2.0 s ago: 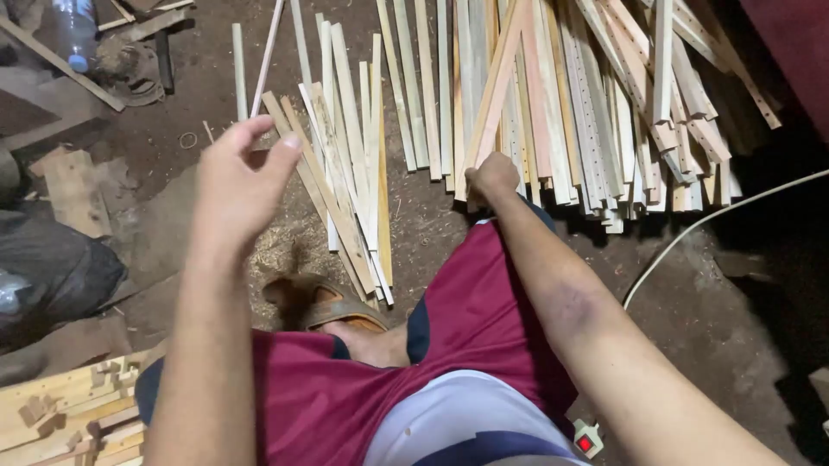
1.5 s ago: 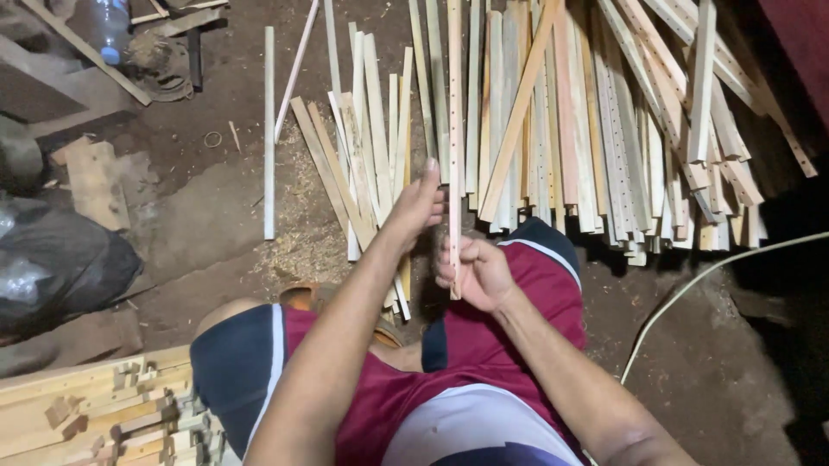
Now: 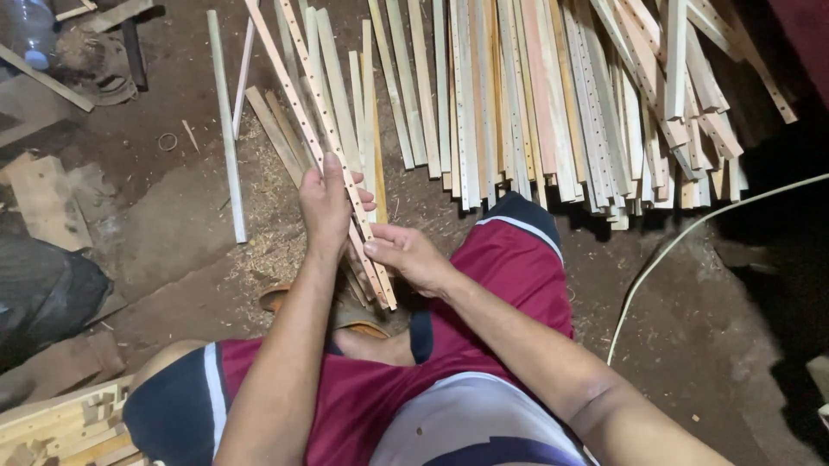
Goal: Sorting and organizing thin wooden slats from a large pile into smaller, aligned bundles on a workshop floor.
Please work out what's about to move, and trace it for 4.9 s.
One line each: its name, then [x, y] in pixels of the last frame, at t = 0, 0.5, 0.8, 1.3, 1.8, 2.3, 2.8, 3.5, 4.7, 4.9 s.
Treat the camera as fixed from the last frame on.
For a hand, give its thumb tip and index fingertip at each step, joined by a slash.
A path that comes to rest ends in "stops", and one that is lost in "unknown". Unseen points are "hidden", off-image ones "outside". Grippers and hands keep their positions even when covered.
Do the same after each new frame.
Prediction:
bundle of drilled wooden slats: [317, 142] [316, 155] [309, 153] [307, 148] [310, 151] [330, 150] [314, 147] [323, 150] [334, 149] [336, 149]
left hand: [322, 153]/[337, 170] [337, 155]/[341, 173] [336, 153]/[335, 173] [339, 156]/[336, 175] [343, 160]/[338, 177] [361, 163]/[356, 176] [353, 168]/[340, 167] [362, 172]/[349, 173] [374, 178]/[360, 178] [375, 179]/[361, 179]
right hand: [371, 247]/[367, 227] [379, 244]/[372, 229] [532, 192]/[538, 190] [530, 192]/[540, 187] [516, 178]/[524, 181] [451, 235]/[448, 230] [543, 196]/[556, 190] [550, 173]/[549, 176] [549, 166]/[563, 160] [535, 169]/[554, 162]

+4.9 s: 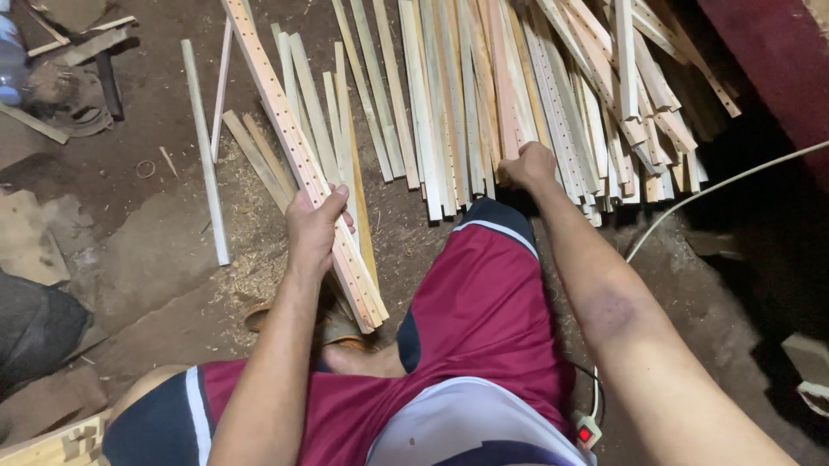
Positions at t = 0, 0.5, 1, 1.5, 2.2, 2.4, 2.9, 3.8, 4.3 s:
bundle of drilled wooden slats: [303, 162] [301, 164] [297, 155] [302, 155] [288, 165] [288, 163] [297, 166] [294, 167] [273, 162]
left hand: [343, 188]/[330, 189] [341, 189]/[329, 191] [341, 185]/[328, 187] [346, 187]/[329, 187] [306, 177]/[306, 164] [308, 172]/[307, 159] [312, 176]/[309, 155] [324, 189]/[322, 163] [322, 178]/[318, 183]
right hand: [503, 167]/[520, 159] [482, 146]/[492, 150] [493, 157]/[491, 153] [377, 290]/[376, 261] [377, 275]/[370, 283] [369, 274]/[360, 281] [383, 276]/[372, 274] [400, 268]/[379, 269] [488, 150]/[509, 139]

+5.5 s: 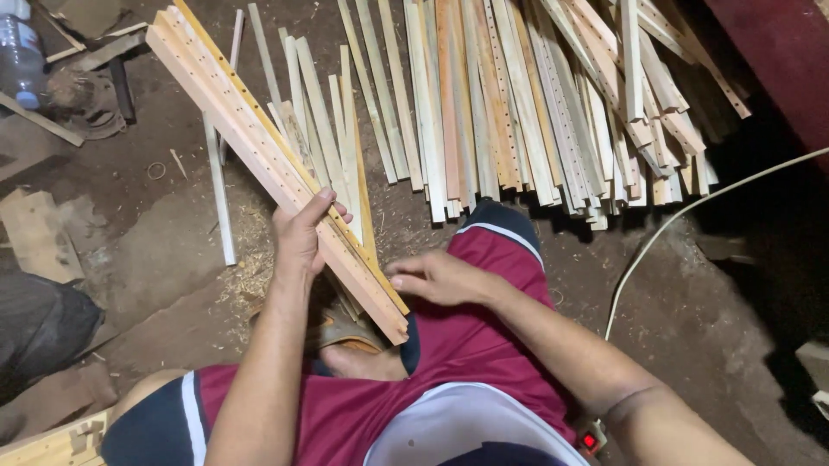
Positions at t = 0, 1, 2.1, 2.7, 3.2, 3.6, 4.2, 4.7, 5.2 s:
bundle of drilled wooden slats: [280, 177] [289, 191] [292, 176] [277, 178] [234, 162] [251, 163] [250, 166] [249, 161] [252, 174]
thick whitish wooden slat: [632, 54] [632, 54] [632, 54] [632, 54] [611, 15] [530, 58] [495, 70] [514, 66] [437, 66]
left hand: [326, 194]/[318, 193] [324, 199]/[316, 200] [330, 197]/[322, 185] [316, 192]/[314, 182] [279, 185]/[274, 180] [295, 183]/[282, 184] [293, 185]/[279, 186] [295, 184]/[278, 183] [287, 192]/[276, 177]
right hand: [395, 283]/[382, 274] [504, 164]/[509, 160] [590, 87]/[588, 79] [618, 72]/[667, 48] [604, 98]/[631, 72] [526, 164]/[549, 132] [529, 163]/[546, 132] [565, 132]/[578, 116] [545, 166]/[545, 156]

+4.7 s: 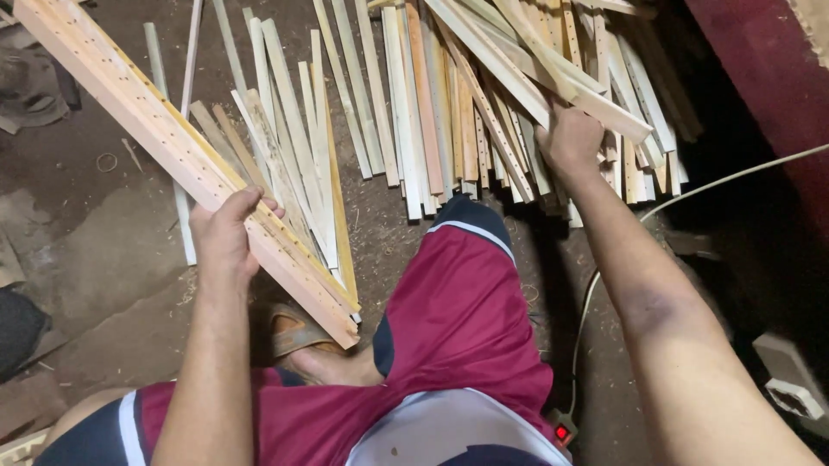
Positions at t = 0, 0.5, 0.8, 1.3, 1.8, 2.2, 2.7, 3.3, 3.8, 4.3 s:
bundle of drilled wooden slats: [197, 166] [200, 182] [214, 177] [208, 178] [215, 183] [237, 182] [225, 175] [252, 186] [240, 180] [196, 178]
thick whitish wooden slat: [490, 58] [403, 60] stops
pale drilled wooden slat: hidden hidden hidden hidden [552, 134] [509, 170] [227, 172] [265, 158] [277, 163] hidden
left hand: [251, 191]/[233, 189] [242, 202]/[229, 184] [254, 205]/[234, 189] [260, 203]/[241, 198] [264, 205]/[248, 201] [277, 189]/[274, 192] [270, 180]/[274, 190] [252, 186]/[253, 161] [255, 185]/[243, 156] [226, 168]/[244, 178]
right hand: [542, 129]/[555, 113] [521, 168]/[521, 158] [535, 179]/[534, 189] [560, 147]/[565, 144] [559, 213]/[570, 204] [527, 265]/[507, 265] [341, 318]/[339, 264] [364, 270]/[350, 258] [365, 267]/[349, 260] [337, 319]/[327, 249]

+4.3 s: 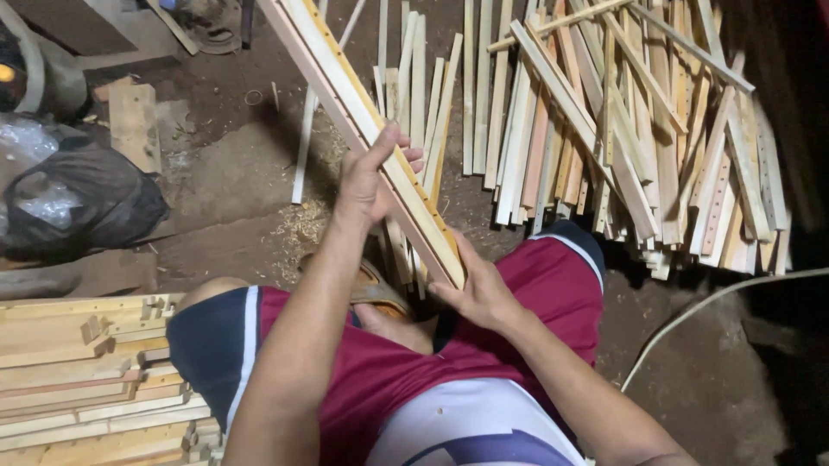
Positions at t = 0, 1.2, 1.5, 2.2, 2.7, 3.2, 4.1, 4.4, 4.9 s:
bundle of drilled wooden slats: [365, 129] [356, 150] [369, 147] [442, 154] [448, 180] [421, 134] [426, 169] [432, 177] [483, 208]
rubber band: hidden hidden hidden [526, 170] [524, 172] [451, 348] stops
left hand: [393, 128]/[396, 143] [377, 117]/[379, 117] [395, 122]/[395, 119] [471, 214]/[457, 183] [472, 237]/[468, 217] [451, 171]/[427, 105] [474, 188]/[474, 152] [467, 209]/[470, 174] [500, 252]/[514, 146]
right hand: [429, 289]/[442, 224] [633, 281]/[624, 286] [591, 342]/[591, 343] [532, 173]/[534, 166] [544, 135]/[531, 150] [528, 159]/[520, 119] [709, 287]/[685, 296] [578, 329]/[572, 327] [567, 187]/[566, 185]

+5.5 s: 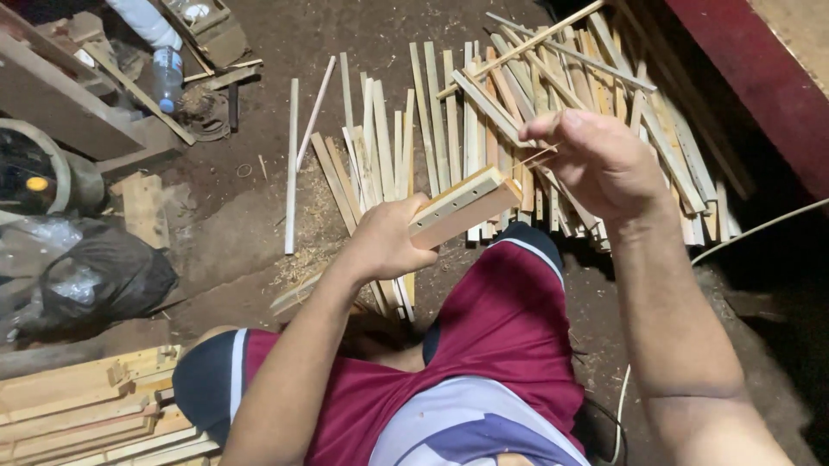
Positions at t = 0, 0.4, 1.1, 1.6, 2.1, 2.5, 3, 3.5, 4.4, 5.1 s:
bundle of drilled wooden slats: [414, 236] [416, 217] [272, 208] [134, 260] outside outside hidden hidden hidden hidden
rubber band: [534, 159] [449, 187] [188, 167] hidden hidden hidden hidden hidden hidden hidden
white drilled wooden slat: hidden hidden hidden hidden hidden hidden hidden [492, 166] [370, 188] [382, 184]
left hand: [434, 257]/[429, 225] [435, 232]/[437, 194] [211, 152]/[228, 154] [88, 263]/[76, 277] outside outside [220, 187]/[206, 154] [350, 165]/[363, 180] [378, 172]/[383, 190] [382, 167]/[389, 186]
right hand: [564, 110]/[552, 142] [492, 217]/[472, 212] [373, 306]/[366, 261] [289, 337]/[274, 307] outside outside [220, 217]/[206, 168] [485, 242]/[501, 243] [476, 197]/[496, 197] [525, 199]/[524, 193]

